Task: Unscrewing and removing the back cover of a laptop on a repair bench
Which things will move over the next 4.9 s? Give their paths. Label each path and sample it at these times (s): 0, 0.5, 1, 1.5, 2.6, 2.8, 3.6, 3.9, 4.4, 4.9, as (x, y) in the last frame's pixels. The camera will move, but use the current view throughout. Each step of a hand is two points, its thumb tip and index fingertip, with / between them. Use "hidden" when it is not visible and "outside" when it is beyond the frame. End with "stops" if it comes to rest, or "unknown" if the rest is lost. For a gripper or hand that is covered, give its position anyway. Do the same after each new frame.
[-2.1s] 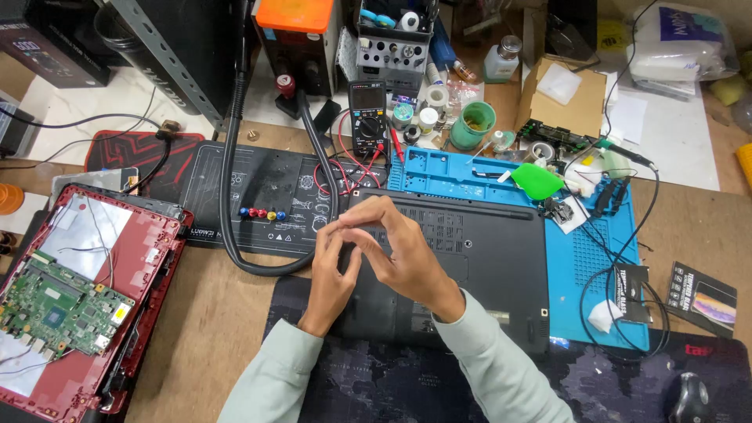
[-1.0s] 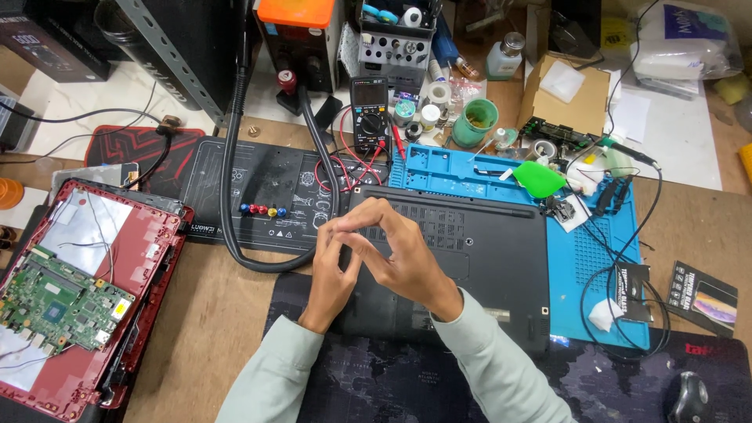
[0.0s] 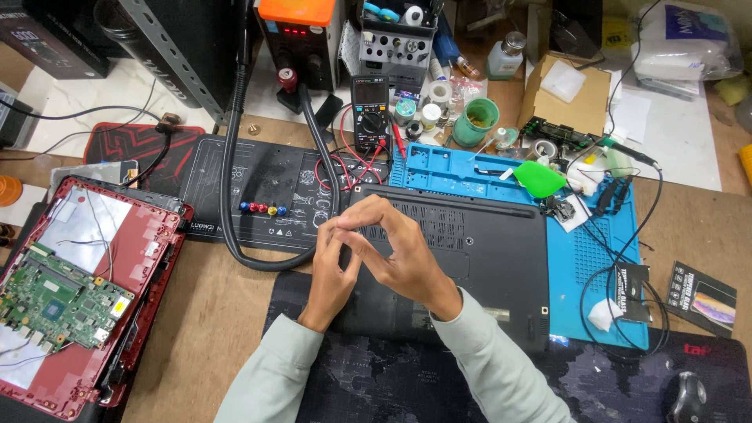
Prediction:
dark blue precision screwdriver: hidden hidden hidden hidden (354, 213) (352, 217) (345, 214) (347, 209) (356, 215) (406, 217)
left hand: (360, 244)/(359, 228) (358, 242)/(360, 226) (359, 243)/(360, 227) (358, 245)/(360, 224) (362, 243)/(355, 229) (363, 244)/(351, 228) (359, 243)/(357, 240) (360, 242)/(358, 239) (361, 243)/(358, 238) (362, 241)/(357, 244)
right hand: (342, 234)/(341, 223) (343, 233)/(340, 222) (343, 234)/(339, 221) (343, 232)/(338, 219) (370, 212)/(366, 199) (359, 223)/(365, 208) (352, 222)/(352, 206) (350, 219)/(354, 201) (361, 223)/(357, 200) (413, 219)/(420, 199)

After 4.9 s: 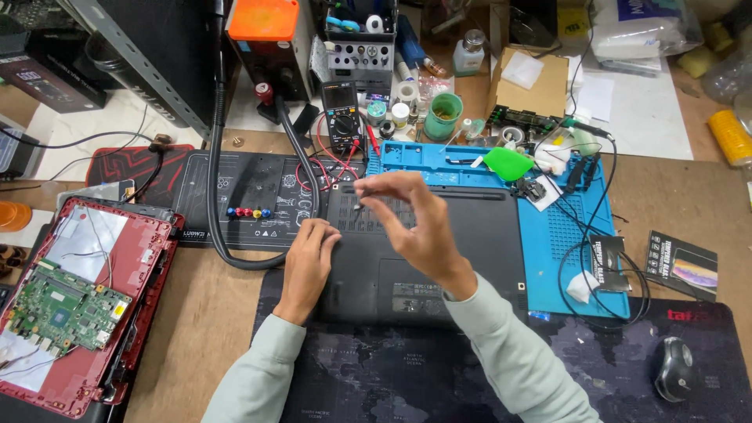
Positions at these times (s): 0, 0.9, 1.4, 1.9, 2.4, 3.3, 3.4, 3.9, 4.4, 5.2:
dark blue precision screwdriver: (358, 197) (546, 168) (557, 162) (548, 163) (550, 161) (461, 171) (422, 171) (330, 155) (327, 147) (302, 151)
left hand: (339, 233)/(336, 238) (463, 176)/(460, 179) (461, 169)/(470, 171) (466, 173)/(467, 171) (469, 172)/(467, 170) (395, 227)/(399, 207) (362, 202)/(363, 182) (338, 195)/(336, 182) stops
right hand: (367, 199)/(368, 179) (548, 146)/(560, 121) (561, 145)/(572, 117) (550, 142)/(561, 115) (554, 141)/(569, 115) (475, 154)/(499, 127) (433, 157)/(457, 128) (342, 146)/(347, 127) (338, 137)/(345, 118) (299, 148)/(297, 141)

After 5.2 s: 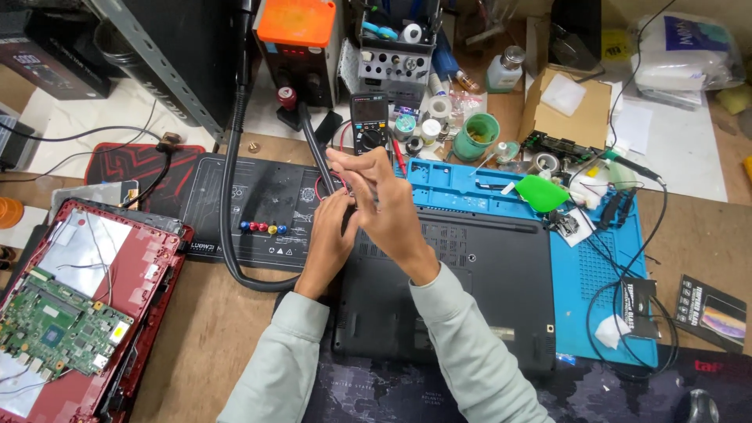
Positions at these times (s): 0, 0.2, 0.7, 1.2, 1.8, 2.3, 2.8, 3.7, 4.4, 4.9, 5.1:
right hand: (341, 175)/(339, 168) (333, 181)/(346, 168) (349, 173)/(359, 162) (351, 171)/(346, 158) (345, 176)/(343, 166) (338, 181)/(340, 163) (350, 171)/(351, 156) (349, 173)/(345, 159) (345, 174)/(349, 158) (346, 172)/(345, 149) (344, 179)/(344, 157)

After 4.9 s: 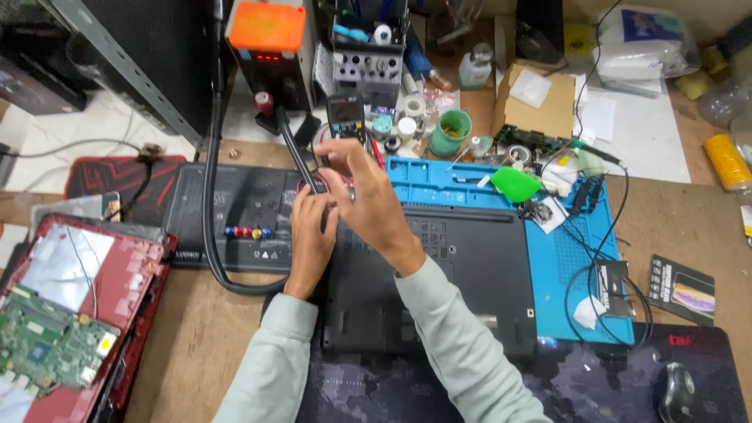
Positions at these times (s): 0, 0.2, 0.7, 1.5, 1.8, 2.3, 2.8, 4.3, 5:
dark blue precision screwdriver: (323, 167) (321, 172) (324, 168) (332, 161) (328, 162) (331, 166) (326, 166) (490, 180) (575, 165)
left hand: (338, 210)/(335, 202) (336, 213)/(336, 204) (335, 205)/(333, 201) (342, 209)/(338, 204) (342, 209)/(338, 204) (341, 210)/(337, 205) (341, 208)/(337, 204) (421, 213)/(417, 211) (458, 199)/(465, 195)
right hand: (323, 171)/(319, 148) (321, 177)/(319, 156) (315, 172)/(316, 146) (325, 168)/(322, 139) (322, 167)/(317, 143) (318, 171)/(325, 146) (314, 173)/(323, 147) (511, 168)/(545, 143) (598, 150)/(645, 132)

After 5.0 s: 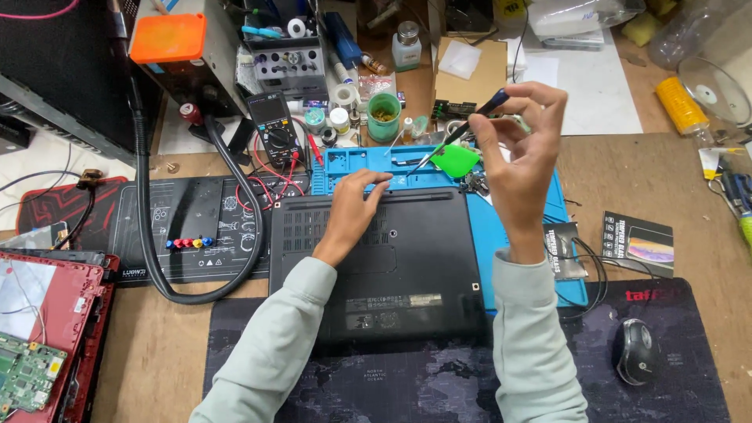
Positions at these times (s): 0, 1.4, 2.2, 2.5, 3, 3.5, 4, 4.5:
dark blue precision screwdriver: (456, 133) (460, 133) (431, 143) (424, 144) (415, 144) (411, 146) (410, 149) (408, 152)
left hand: (387, 183)/(394, 178) (401, 192)/(404, 181) (401, 196)/(403, 187) (397, 194)/(402, 193) stops
right hand: (476, 114)/(511, 89) (476, 116)/(506, 88) (451, 123)/(476, 96) (441, 127)/(467, 102) (425, 130)/(448, 100) (418, 134)/(434, 107) (414, 137)/(426, 110) (407, 145)/(421, 119)

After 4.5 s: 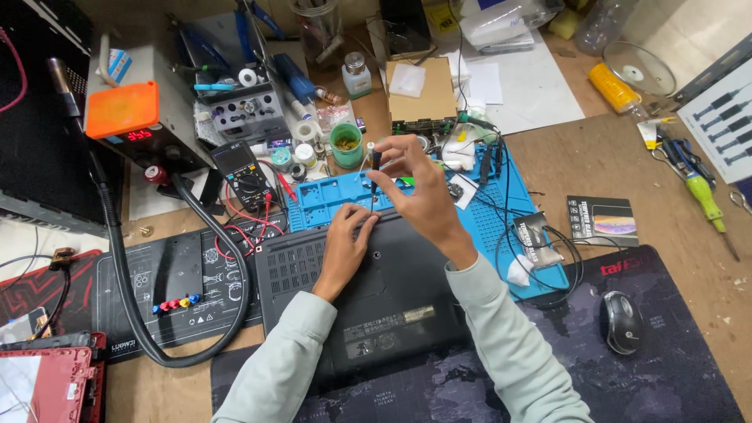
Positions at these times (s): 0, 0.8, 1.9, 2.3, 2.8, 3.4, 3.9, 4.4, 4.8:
dark blue precision screwdriver: (375, 180) (418, 154) (438, 162) (444, 162) (446, 165) (452, 162) (439, 172) stops
left hand: (373, 216)/(380, 216) (380, 219)/(380, 215) (415, 212)/(410, 208) (416, 214)/(411, 206) (421, 215)/(420, 204) stops
right hand: (372, 174)/(380, 148) (424, 140)/(439, 109) (446, 146)/(464, 118) (448, 146)/(466, 119) (447, 149)/(460, 122) (458, 144)/(475, 117) (438, 159)/(451, 143) stops

